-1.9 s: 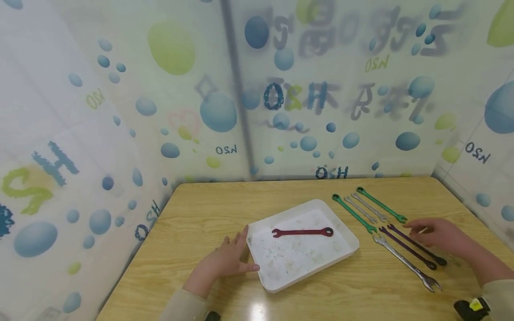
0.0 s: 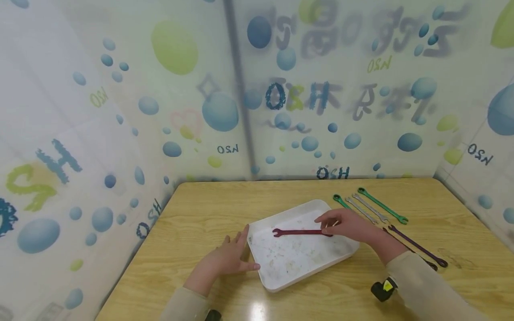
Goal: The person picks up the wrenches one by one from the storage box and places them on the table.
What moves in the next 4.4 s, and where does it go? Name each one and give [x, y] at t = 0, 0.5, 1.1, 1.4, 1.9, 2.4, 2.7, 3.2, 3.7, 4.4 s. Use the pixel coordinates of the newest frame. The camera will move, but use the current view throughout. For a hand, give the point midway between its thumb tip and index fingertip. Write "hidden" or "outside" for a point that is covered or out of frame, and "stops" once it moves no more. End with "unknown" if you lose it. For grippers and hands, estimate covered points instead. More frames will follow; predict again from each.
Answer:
red combination wrench: [304, 232] [304, 232] [304, 232] [303, 232] [303, 232] [303, 232] [304, 231] [307, 233] [311, 229] [320, 227]
right hand: [315, 227] [302, 228] [300, 233] [300, 234] [300, 234] [301, 235] [300, 235] [305, 235] [308, 233] [318, 231]

